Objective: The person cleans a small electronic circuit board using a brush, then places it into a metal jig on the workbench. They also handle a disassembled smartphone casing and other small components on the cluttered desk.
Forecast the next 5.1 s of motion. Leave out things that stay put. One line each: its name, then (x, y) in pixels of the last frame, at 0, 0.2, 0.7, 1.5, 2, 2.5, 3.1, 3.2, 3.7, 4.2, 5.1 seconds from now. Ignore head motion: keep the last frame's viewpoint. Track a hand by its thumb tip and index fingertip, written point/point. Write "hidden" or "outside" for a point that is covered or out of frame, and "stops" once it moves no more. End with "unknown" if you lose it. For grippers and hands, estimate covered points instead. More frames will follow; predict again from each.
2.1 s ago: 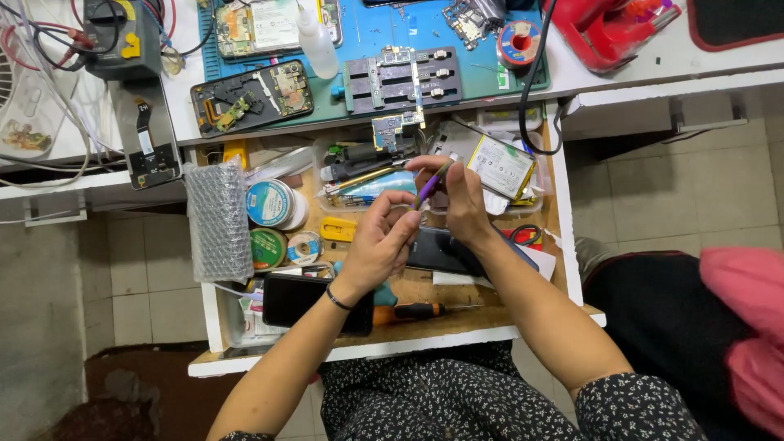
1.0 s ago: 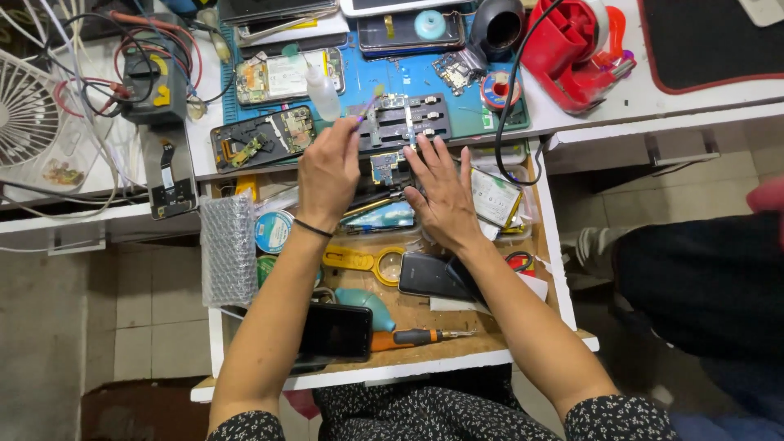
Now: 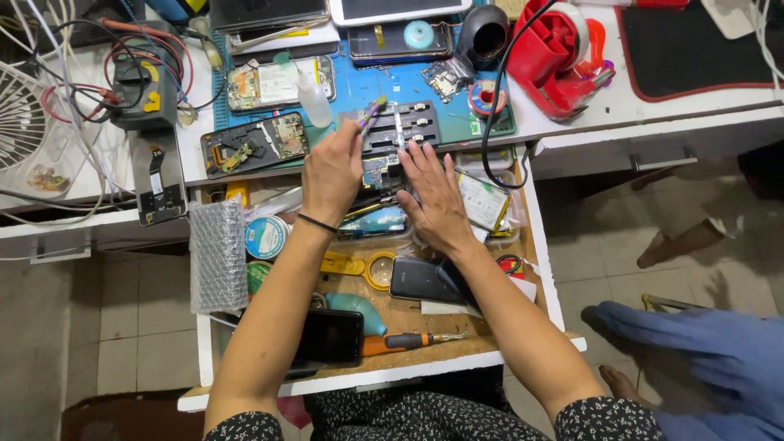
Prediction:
left hand: (358, 138)/(361, 138) (348, 138)/(352, 137) (351, 138)/(351, 137) (347, 145)/(347, 145) (354, 132)/(360, 134) (350, 135)/(356, 138) (352, 144)/(353, 147) (355, 136)/(359, 138) (356, 146)/(355, 148) (354, 132)/(356, 137) (355, 134)/(356, 138)

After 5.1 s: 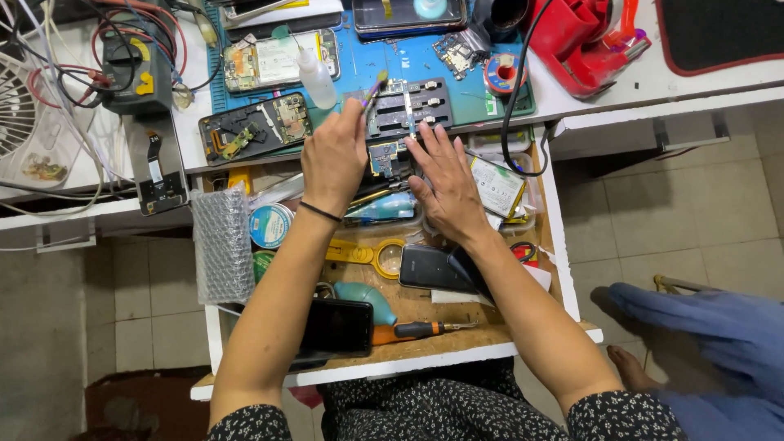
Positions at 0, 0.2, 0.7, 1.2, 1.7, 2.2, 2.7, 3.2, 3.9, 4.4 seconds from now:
left hand: (360, 117)/(362, 120) (362, 113)/(365, 117) (360, 117)/(361, 123) (355, 134)/(356, 135) (360, 125)/(363, 127) (368, 112)/(370, 116) (353, 120)/(354, 118) (360, 114)/(365, 120) (360, 119)/(357, 124) (357, 117)/(357, 121)

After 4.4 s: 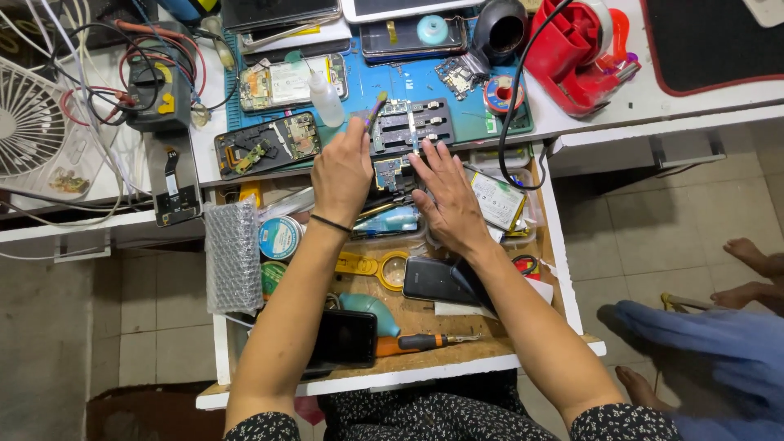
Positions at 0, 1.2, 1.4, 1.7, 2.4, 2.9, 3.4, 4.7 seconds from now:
purple and green toothbrush: (368, 129) (374, 124) (365, 129) (366, 127) (347, 150) (430, 202) (451, 194) (443, 191)
left hand: (365, 134)/(364, 137) (369, 131)/(373, 137) (364, 137)/(362, 142) (367, 133)/(366, 140) (348, 160)/(347, 157) (413, 223)/(423, 199) (327, 144)/(329, 133) (348, 151)/(351, 150)
right hand: (412, 195)/(408, 156) (410, 194)/(408, 155) (409, 194)/(408, 156) (410, 194)/(408, 155) (410, 195)/(408, 157) (421, 226)/(407, 161) (442, 188)/(415, 172) (436, 186)/(409, 161)

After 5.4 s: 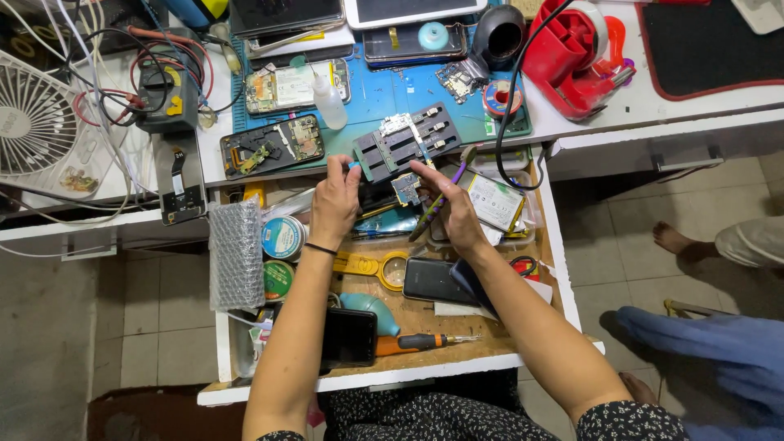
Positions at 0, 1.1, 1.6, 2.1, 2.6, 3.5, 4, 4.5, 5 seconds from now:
purple and green toothbrush: (445, 194) (448, 190) (449, 190) (448, 192) (449, 191) (452, 191) (450, 191) (451, 190) (462, 200)
left hand: (354, 168)/(349, 167) (357, 165)/(355, 165) (359, 167)/(353, 168) (356, 164)/(361, 176) (344, 158)/(362, 185) (354, 158)/(369, 182) (356, 161)/(365, 176) (360, 168)/(365, 176) (356, 150)/(366, 165)
right hand: (443, 179)/(413, 158) (446, 176)/(418, 154) (445, 176)/(416, 156) (446, 177)/(418, 156) (448, 175)/(419, 157) (448, 173)/(420, 155) (447, 172)/(419, 155) (445, 178)/(421, 151) (454, 190)/(422, 160)

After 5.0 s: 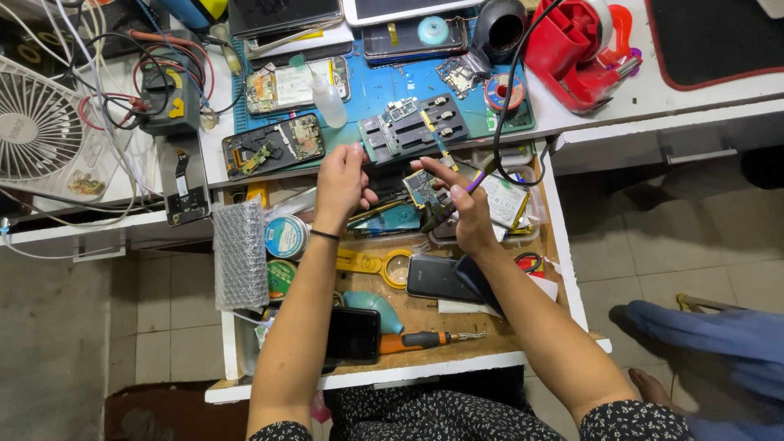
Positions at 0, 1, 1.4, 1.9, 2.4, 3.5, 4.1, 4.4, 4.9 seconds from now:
purple and green toothbrush: (463, 195) (445, 222) (353, 249) (279, 176) (321, 175) (379, 182) (357, 178) (375, 193) (376, 186)
small C-shaped circuit board: (437, 143) (435, 148) (435, 147) (375, 205) (404, 222) (430, 233) (442, 214) stops
left hand: (357, 146)/(367, 161) (430, 251)/(433, 222) (390, 250)/(382, 266) (319, 184)/(327, 184) (360, 196)/(363, 199) (395, 201)/(393, 211) (361, 196)/(375, 192) (370, 202)/(377, 211) (377, 195)/(376, 200)
right hand: (454, 185)/(422, 155) (430, 220)/(409, 168) (476, 233)/(413, 164) (415, 273)/(367, 228) (419, 204)/(392, 174) (416, 185)/(391, 230) (439, 185)/(426, 200) stops

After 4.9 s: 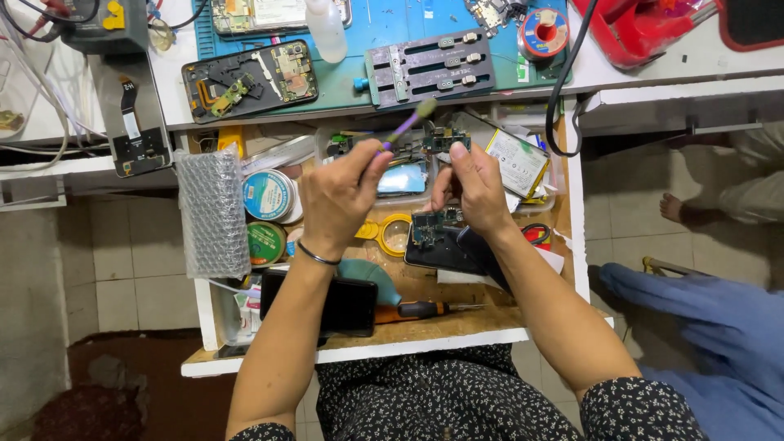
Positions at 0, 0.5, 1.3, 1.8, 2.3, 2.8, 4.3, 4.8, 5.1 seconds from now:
purple and green toothbrush: (386, 146) (358, 135) (348, 133) (337, 132) (377, 148) (393, 165) (335, 156) (359, 154) (399, 174)
small C-shaped circuit board: (458, 185) (464, 189) (466, 183) (471, 172) (474, 169) (468, 165) (454, 215) (474, 205) (489, 196)
left hand: (387, 157)/(385, 162) (358, 141)/(358, 152) (356, 144)/(352, 149) (342, 140)/(341, 154) (413, 179)/(385, 184) (424, 190)/(392, 197) (394, 167)/(360, 189) (346, 160)/(368, 190) (404, 185)/(404, 175)
right hand: (459, 147)/(439, 164) (465, 146)/(434, 166) (466, 145)/(434, 161) (481, 132)/(441, 139) (483, 133)/(451, 129) (478, 130)/(459, 114) (406, 197)/(401, 205) (428, 174)/(421, 194) (442, 162)/(432, 183)

